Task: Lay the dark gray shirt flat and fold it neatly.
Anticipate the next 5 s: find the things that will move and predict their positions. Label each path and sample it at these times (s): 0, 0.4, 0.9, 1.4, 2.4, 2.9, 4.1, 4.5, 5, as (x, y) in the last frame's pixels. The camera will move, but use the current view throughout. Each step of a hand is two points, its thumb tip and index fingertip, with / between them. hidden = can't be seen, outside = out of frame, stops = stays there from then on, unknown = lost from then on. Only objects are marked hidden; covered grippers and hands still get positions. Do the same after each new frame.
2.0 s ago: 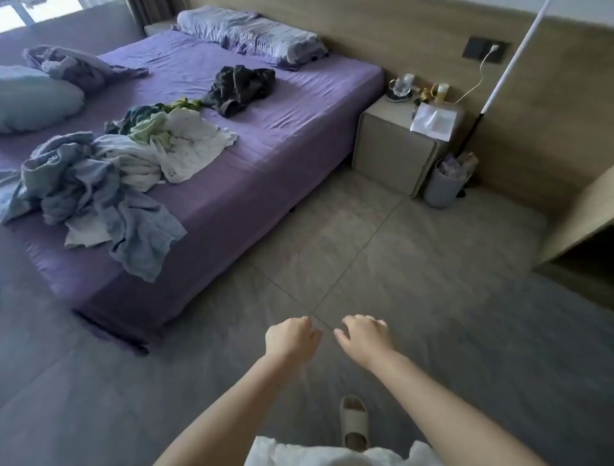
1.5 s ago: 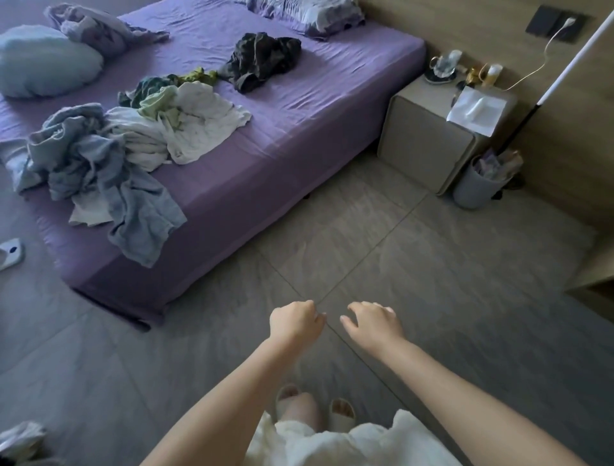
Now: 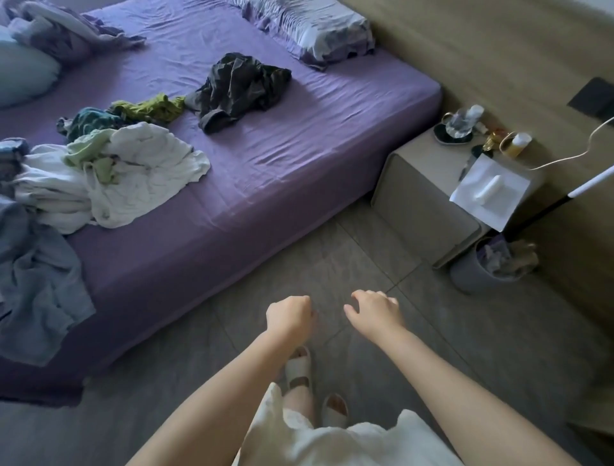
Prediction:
dark gray shirt: (238, 88) (238, 88) (238, 88) (238, 88) (238, 88) (238, 88) (232, 69) (234, 30) (237, 7)
left hand: (311, 306)/(304, 314) (304, 249)/(297, 255) (320, 190)/(311, 197) (317, 154)/(309, 166) (266, 93)/(261, 104) (234, 77)/(230, 89) (211, 79)/(210, 79) (188, 3)/(187, 7) outside
right hand: (347, 301)/(354, 297) (346, 245)/(352, 241) (343, 184)/(346, 183) (328, 147)/(331, 150) (281, 83)/(285, 85) (250, 67)/(251, 69) (236, 55)/(229, 53) outside outside

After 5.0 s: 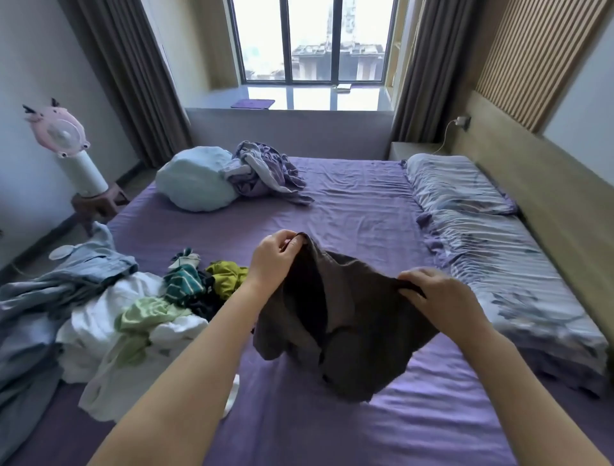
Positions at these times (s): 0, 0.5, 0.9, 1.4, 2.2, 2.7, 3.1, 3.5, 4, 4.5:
dark gray shirt: (345, 317) (333, 400) (336, 448) (368, 420) (356, 398) (332, 371) (333, 369) (341, 377) (348, 363) (351, 367)
left hand: (299, 238)/(299, 240) (275, 290)/(270, 303) (299, 318)/(276, 333) (345, 319)/(339, 332) (340, 365)/(327, 350) (291, 306)/(290, 297) (289, 304)/(284, 291) (313, 305)/(311, 306) (362, 302)/(351, 307) (358, 300)/(355, 295)
right hand: (401, 290)/(399, 277) (443, 357)/(423, 323) (471, 381)/(443, 341) (423, 356)/(408, 341) (347, 342)/(353, 333) (334, 308)/(334, 299) (356, 320)/(355, 311) (375, 339)/(378, 328) (385, 309)/(388, 306) (399, 311)/(403, 302)

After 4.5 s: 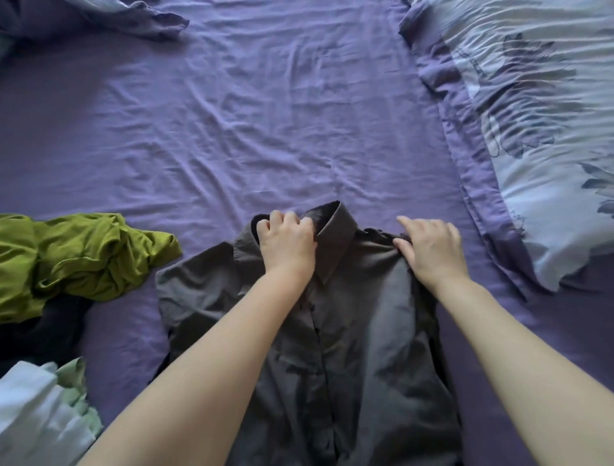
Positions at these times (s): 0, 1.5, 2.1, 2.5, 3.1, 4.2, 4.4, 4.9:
dark gray shirt: (321, 346) (317, 387) (318, 402) (315, 404) (325, 417) (302, 442) (312, 420) (311, 414)
left hand: (315, 237)/(307, 227) (422, 415)/(407, 358) outside/(431, 434) outside/(426, 438) outside/(267, 460) outside outside/(262, 460) (209, 388)/(209, 346)
right hand: (397, 238)/(401, 217) (482, 406)/(498, 387) outside outside outside outside outside (251, 413)/(255, 361)

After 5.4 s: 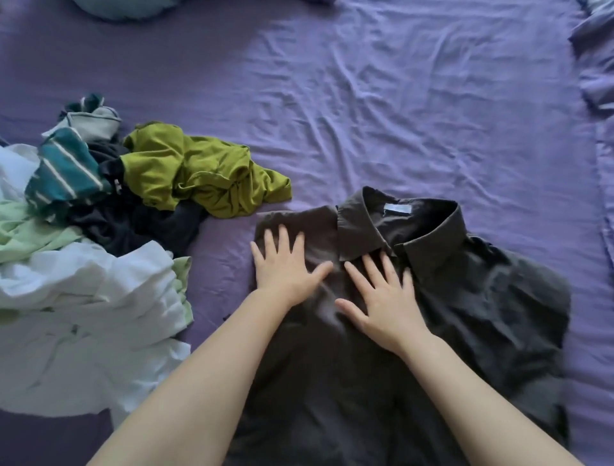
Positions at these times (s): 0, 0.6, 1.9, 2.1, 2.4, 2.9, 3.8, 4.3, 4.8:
dark gray shirt: (398, 346) (394, 315) (391, 325) (390, 323) (391, 324) (390, 323) (392, 322) stops
left hand: (325, 261)/(297, 229) (372, 223)/(370, 218) (384, 265)/(389, 264) (380, 267)/(390, 267) (382, 270)/(386, 268) (388, 259)/(390, 263) (398, 265)/(392, 267) (390, 269)/(398, 266) (402, 273)/(401, 265)
right hand: (337, 298)/(346, 262) (411, 238)/(414, 239) (398, 278)/(400, 276) (398, 273)/(398, 272) (399, 267)/(398, 268) (398, 268)/(398, 264) (399, 278)/(403, 270) (400, 277)/(405, 264) (402, 271)/(409, 263)

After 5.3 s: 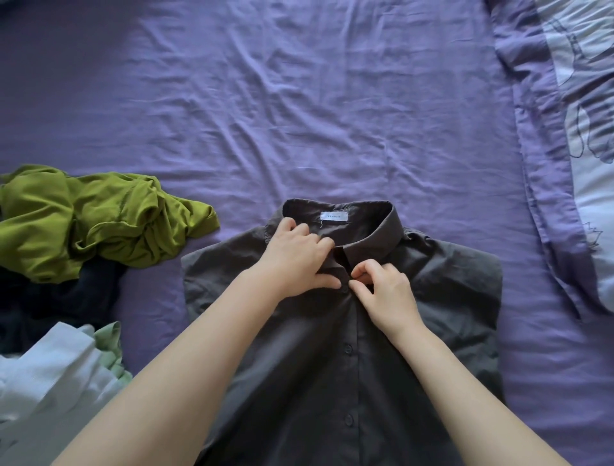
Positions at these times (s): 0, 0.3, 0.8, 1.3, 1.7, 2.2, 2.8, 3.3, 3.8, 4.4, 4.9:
dark gray shirt: (347, 341) (346, 339) (346, 337) (345, 355) (345, 384) (342, 356) (339, 393) (340, 379) (339, 384) (356, 339) (344, 334)
left hand: (343, 279)/(327, 244) (338, 261)/(335, 249) (334, 263)/(323, 235) (339, 345)/(335, 307) (306, 361)/(285, 316) (309, 281)/(263, 239) outside outside (294, 461)/(311, 438) (303, 309)/(305, 268) (275, 322)/(267, 310)
right hand: (350, 279)/(352, 274) (347, 252)/(343, 228) (348, 240)/(351, 229) (349, 353)/(357, 314) (385, 367)/(394, 320) (369, 285)/(384, 245) outside outside outside/(379, 440) (385, 341)/(381, 317) (388, 366)/(393, 359)

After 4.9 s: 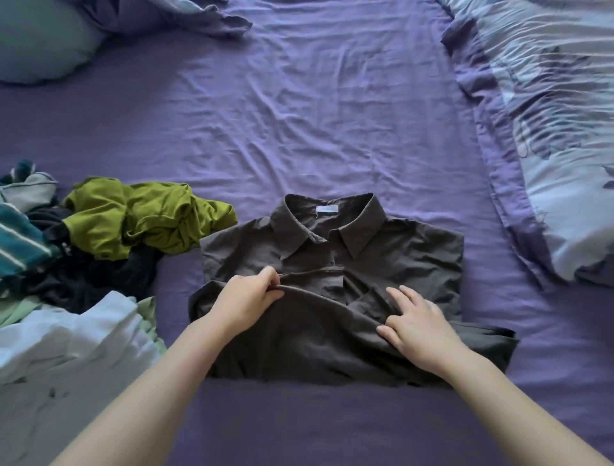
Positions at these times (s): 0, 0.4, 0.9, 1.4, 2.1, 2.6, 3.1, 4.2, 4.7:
dark gray shirt: (338, 298) (339, 300) (333, 295) (327, 265) (329, 270) (323, 274) (337, 270) (332, 270) (359, 261)
left hand: (282, 287)/(275, 280) (282, 278)/(285, 269) (282, 269)/(273, 263) (274, 210)/(258, 205) (357, 274)/(339, 236) (367, 282)/(349, 236) (247, 291)/(216, 268) (204, 266)/(212, 279) (292, 232)/(295, 210)
right hand: (374, 321)/(381, 322) (376, 297)/(399, 300) (375, 276)/(388, 285) (367, 198)/(385, 195) (407, 218)/(406, 197) (393, 276)/(401, 254) (328, 303)/(339, 294) (303, 311)/(317, 272) (291, 236)/(298, 203)

